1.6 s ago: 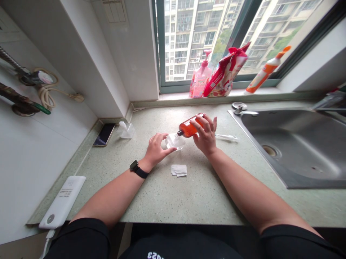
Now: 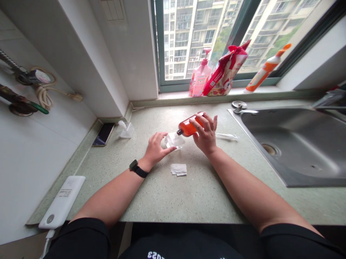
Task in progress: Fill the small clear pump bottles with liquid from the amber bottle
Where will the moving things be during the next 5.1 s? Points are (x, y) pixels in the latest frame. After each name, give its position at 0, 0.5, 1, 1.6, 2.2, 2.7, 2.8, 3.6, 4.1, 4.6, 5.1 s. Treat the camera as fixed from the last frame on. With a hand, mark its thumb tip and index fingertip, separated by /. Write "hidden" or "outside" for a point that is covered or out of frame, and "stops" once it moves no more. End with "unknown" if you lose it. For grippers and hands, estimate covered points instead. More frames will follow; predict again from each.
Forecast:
amber bottle: (190, 127) (190, 127) (189, 127) (188, 128) (194, 121) (220, 110) (222, 111) (220, 117) stops
right hand: (195, 130)/(189, 119) (196, 130)/(190, 119) (195, 131)/(188, 119) (192, 131)/(188, 120) (188, 129)/(197, 116) (208, 115)/(221, 107) (210, 116)/(223, 110) (209, 121)/(224, 115) (251, 112)/(253, 110) (227, 141)/(227, 135) (202, 146)/(205, 149)

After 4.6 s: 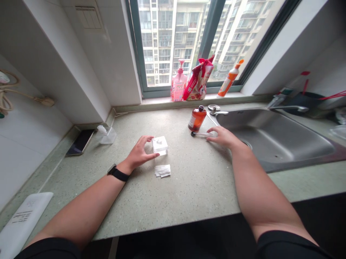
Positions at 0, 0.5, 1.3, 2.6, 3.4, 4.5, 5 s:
folded white tissue: (163, 170) (163, 170) (167, 151) (163, 149) (166, 146) (164, 149) (168, 154)
left hand: (158, 154)/(155, 140) (159, 153)/(155, 141) (161, 156)/(156, 141) (163, 161)/(161, 144) (164, 158)/(157, 142) (164, 158)/(158, 142) (162, 156)/(155, 142)
right hand: (206, 140)/(206, 134) (183, 144)/(187, 148) (170, 152)/(170, 149) (167, 151)/(161, 153) (170, 147)/(165, 142) (168, 150)/(162, 154) (172, 154)/(170, 156)

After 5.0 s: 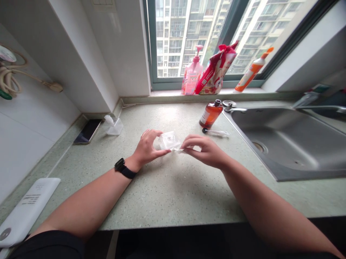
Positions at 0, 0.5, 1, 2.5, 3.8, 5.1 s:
white pump head with tube: (219, 133) (219, 133) (221, 131) (183, 124) (169, 130) (170, 131)
folded white tissue: (178, 150) (178, 164) stops
right hand: (182, 151)/(179, 152) (184, 151)/(181, 147) (219, 136)/(218, 130) (183, 128)/(182, 127) (171, 138)/(162, 131) (180, 133)/(163, 121)

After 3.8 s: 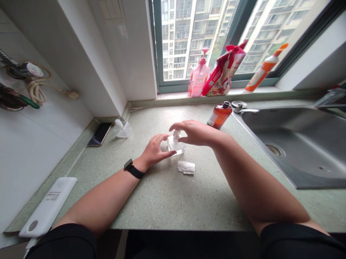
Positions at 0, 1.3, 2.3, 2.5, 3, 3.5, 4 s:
small clear square bottle: (176, 145) (176, 145) (177, 144) (176, 144) (176, 144) (174, 143) (170, 138)
white pump head with tube: (177, 133) (177, 135) (177, 134) (178, 134) (177, 134) (175, 133) (173, 127)
left hand: (176, 153)/(171, 139) (176, 152)/(171, 139) (176, 152)/(171, 138) (176, 153)/(171, 139) (175, 152)/(171, 138) (174, 150)/(170, 137) (174, 146)/(164, 134)
right hand: (179, 141)/(170, 134) (188, 136)/(170, 124) (188, 135)/(171, 128) (184, 137)/(171, 129) (176, 144)/(174, 138) (174, 142)/(171, 138) (169, 137)/(170, 134)

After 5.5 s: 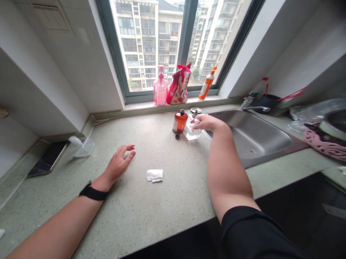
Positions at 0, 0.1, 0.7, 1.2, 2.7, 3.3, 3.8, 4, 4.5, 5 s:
amber bottle: (180, 122) (180, 122) (177, 123) (160, 129) stops
small clear square bottle: (192, 131) (190, 133) (190, 133) hidden (187, 128) (185, 130) (181, 131) stops
white pump head with tube: (195, 122) (196, 121) (196, 121) (196, 121) (191, 116) (188, 119) (183, 123) stops
small clear square bottle: (84, 148) (84, 148) (84, 148) (84, 148) (84, 148) (81, 143) (96, 141) (122, 144) (134, 155) (138, 154)
white pump head with tube: (75, 141) (75, 141) (75, 141) (75, 141) (75, 141) (82, 138) (87, 136) (120, 143) (140, 155) (142, 154)
left hand: (134, 152)/(135, 148) (135, 153)/(135, 148) (136, 153)/(135, 147) (136, 154)/(135, 147) (138, 157)/(136, 149) (92, 143)/(72, 137) (99, 145)/(78, 135) (124, 154)/(107, 136) (141, 166)/(130, 144) (139, 165)/(128, 144)
right hand: (192, 130)/(191, 125) (191, 127)/(191, 119) (174, 122)/(180, 109) (159, 130)/(161, 112) (187, 120)/(188, 116) (154, 121)/(167, 130) (140, 155)/(143, 157) (140, 151)/(139, 147) (136, 155)/(141, 150) (137, 154)/(140, 148)

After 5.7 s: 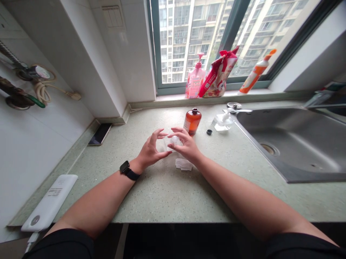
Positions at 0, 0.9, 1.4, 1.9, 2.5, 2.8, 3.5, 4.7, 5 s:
amber bottle: (192, 121) (192, 121) (192, 121) (192, 121) (192, 121) (192, 121) (192, 121) (187, 122) (185, 122)
small clear square bottle: (167, 144) (167, 144) (164, 142) (163, 140) (164, 140) (165, 140) (167, 140) (166, 136) (166, 137)
white pump head with tube: (174, 141) (174, 139) (176, 133) (183, 132) (225, 125) (225, 134) (220, 138) stops
left hand: (172, 153)/(164, 129) (171, 153)/(164, 130) (168, 150)/(162, 130) (166, 149)/(161, 129) (166, 148)/(161, 130) (166, 148)/(161, 130) (167, 146)/(159, 130) (166, 143)/(158, 131) (167, 143)/(160, 132)
right hand: (168, 144)/(169, 137) (169, 144)/(170, 137) (176, 136)/(177, 132) (183, 136)/(184, 131) (223, 130)/(228, 126) (224, 142)/(225, 136) (215, 134)/(218, 128) (181, 132)/(189, 121) (182, 132)/(189, 119)

